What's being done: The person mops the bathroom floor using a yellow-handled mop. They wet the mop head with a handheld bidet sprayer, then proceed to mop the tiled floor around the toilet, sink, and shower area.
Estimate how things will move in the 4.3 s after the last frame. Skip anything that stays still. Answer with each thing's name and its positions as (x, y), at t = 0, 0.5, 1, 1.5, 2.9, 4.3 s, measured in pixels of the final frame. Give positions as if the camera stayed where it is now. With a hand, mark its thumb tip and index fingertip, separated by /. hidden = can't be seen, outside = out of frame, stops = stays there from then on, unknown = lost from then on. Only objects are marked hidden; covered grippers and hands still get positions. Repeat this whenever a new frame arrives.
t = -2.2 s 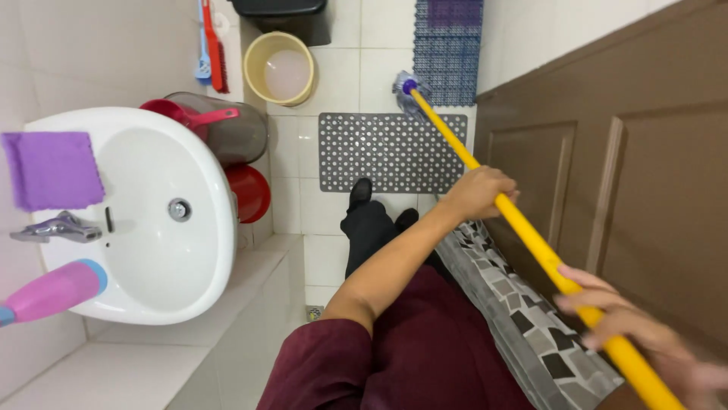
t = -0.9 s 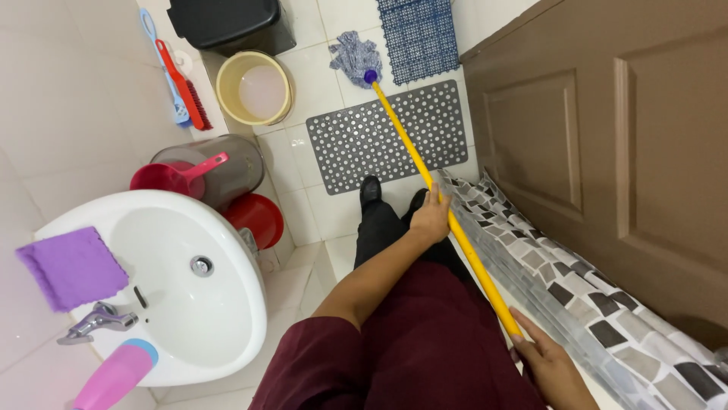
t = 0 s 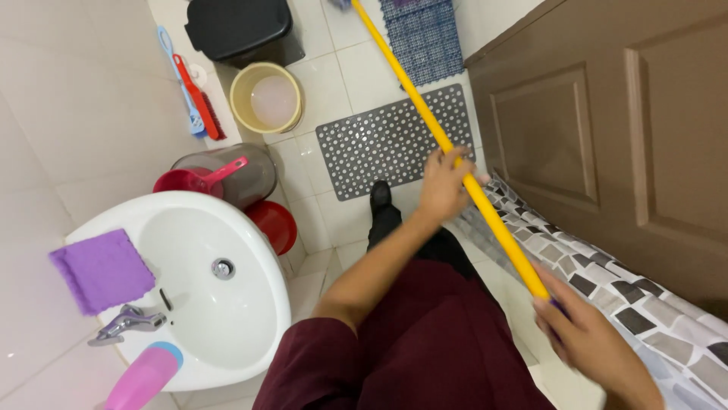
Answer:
yellow-handled mop: (438, 133) (446, 186) (415, 147) (396, 191) (468, 75) outside
left hand: (482, 180)/(471, 170) (472, 229)/(476, 217) (446, 188)/(445, 182) (429, 226)/(431, 223) (490, 119)/(490, 118) outside
right hand: (530, 301)/(528, 264) (517, 316)/(521, 298) (480, 268)/(484, 249) (477, 309)/(475, 285) (559, 187)/(554, 178) outside

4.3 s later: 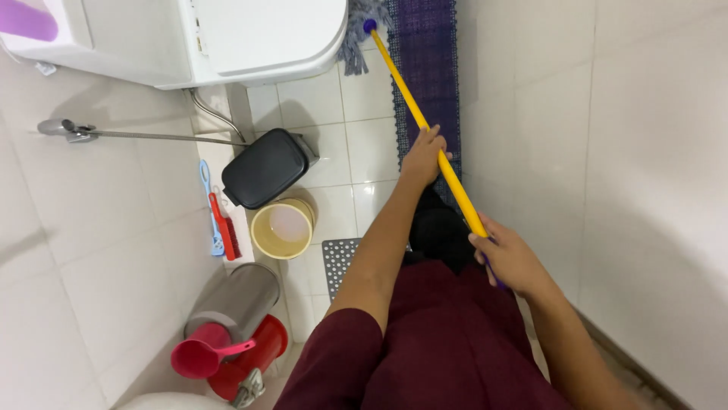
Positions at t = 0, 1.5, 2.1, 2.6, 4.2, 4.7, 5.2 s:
yellow-handled mop: (427, 130) outside outside outside (373, 134) (337, 164) (333, 115)
left hand: (450, 155)/(441, 151) outside outside outside (380, 130)/(381, 133) (343, 165)/(344, 166) (327, 116)/(325, 114)
right hand: (472, 239)/(469, 212) outside outside outside unknown

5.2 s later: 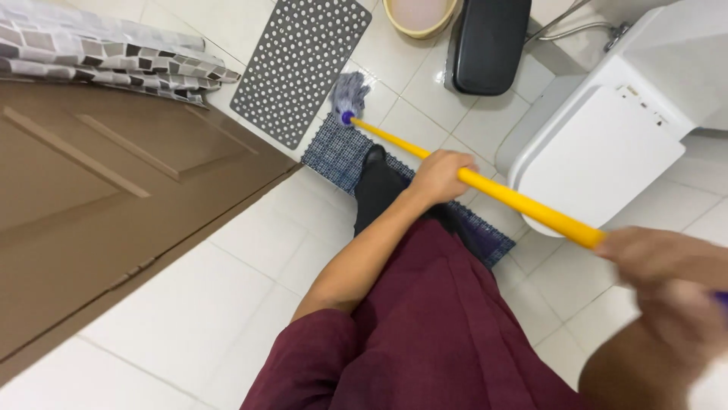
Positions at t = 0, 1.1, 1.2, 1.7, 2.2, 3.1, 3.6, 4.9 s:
yellow-handled mop: (469, 178) (460, 216) (444, 218) (440, 178) (465, 204) (415, 149) (436, 147) (363, 11)
left hand: (472, 174)/(475, 172) (468, 204)/(466, 205) (457, 198)/(445, 204) (449, 159)/(435, 164) (477, 189)/(458, 191) (426, 155)/(421, 147) (450, 131)/(435, 131) (377, 91)/(387, 67)

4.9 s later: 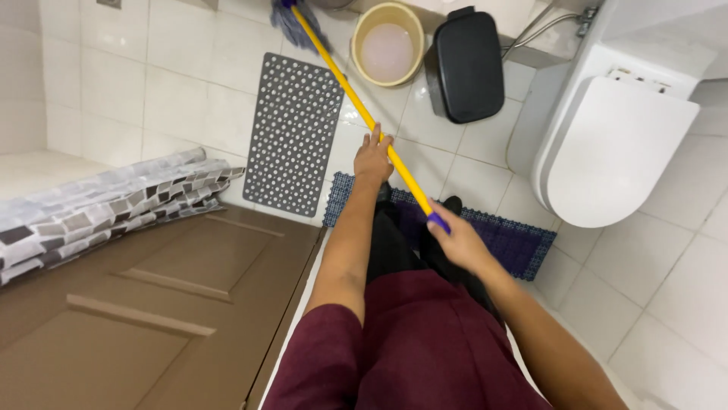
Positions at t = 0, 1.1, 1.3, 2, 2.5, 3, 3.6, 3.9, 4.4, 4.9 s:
yellow-handled mop: (362, 110) (294, 118) (314, 136) (299, 125) (318, 121) (443, 200) (353, 123) (340, 121) (396, 165) (379, 134)
left hand: (390, 164)/(392, 141) (348, 144)/(337, 140) (372, 154)/(363, 152) (354, 163)/(346, 161) (370, 147)/(362, 144) (491, 242)/(481, 240) (392, 175)/(391, 154) (399, 181)/(383, 151) (443, 229)/(444, 202) (427, 201)/(423, 173)
right hand: (431, 229)/(432, 203) (377, 197)/(376, 183) (422, 212)/(423, 195) (379, 243)/(376, 207) (407, 210)/(407, 189) (537, 322)/(526, 298) (415, 226)/(413, 204) (416, 214)/(412, 205) (465, 271)/(464, 250) (456, 239)/(452, 222)

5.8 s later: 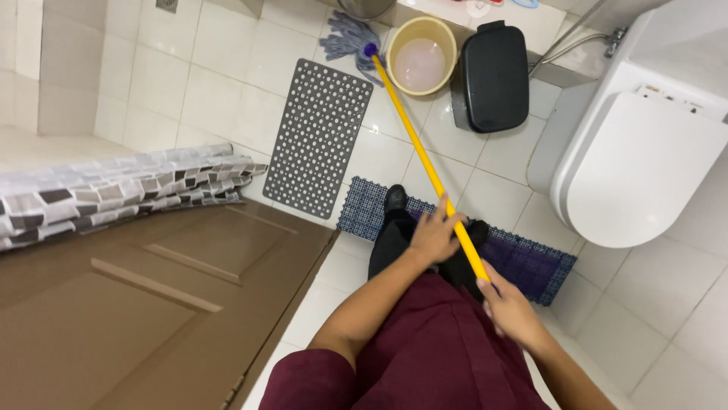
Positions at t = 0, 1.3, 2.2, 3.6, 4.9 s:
yellow-handled mop: (428, 166) (425, 141) (417, 143) (564, 243) (562, 224)
black lidded trash bin: (493, 79) (493, 79) (537, 123) (546, 112) (546, 112)
left hand: (459, 242)/(465, 220) (468, 224)/(469, 219) (456, 202)/(431, 197) (559, 227)/(542, 231) (540, 209)/(522, 210)
right hand: (477, 280)/(479, 258) (522, 95)/(536, 95) (549, 140)/(547, 158) outside/(717, 382) outside

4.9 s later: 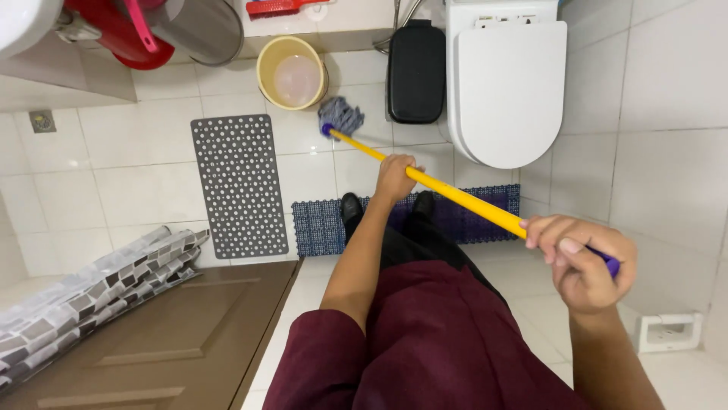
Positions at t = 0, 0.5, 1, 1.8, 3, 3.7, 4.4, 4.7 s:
yellow-handled mop: (421, 178) (451, 169) (443, 123) (426, 190) (439, 242) (452, 232) (312, 161) (295, 151)
left hand: (423, 168)/(409, 175) (466, 157)/(446, 172) (469, 106)/(447, 118) (432, 187)/(429, 187) (434, 221)/(428, 232) (459, 227)/(457, 226) (341, 186)/(343, 172) (326, 180)/(314, 150)

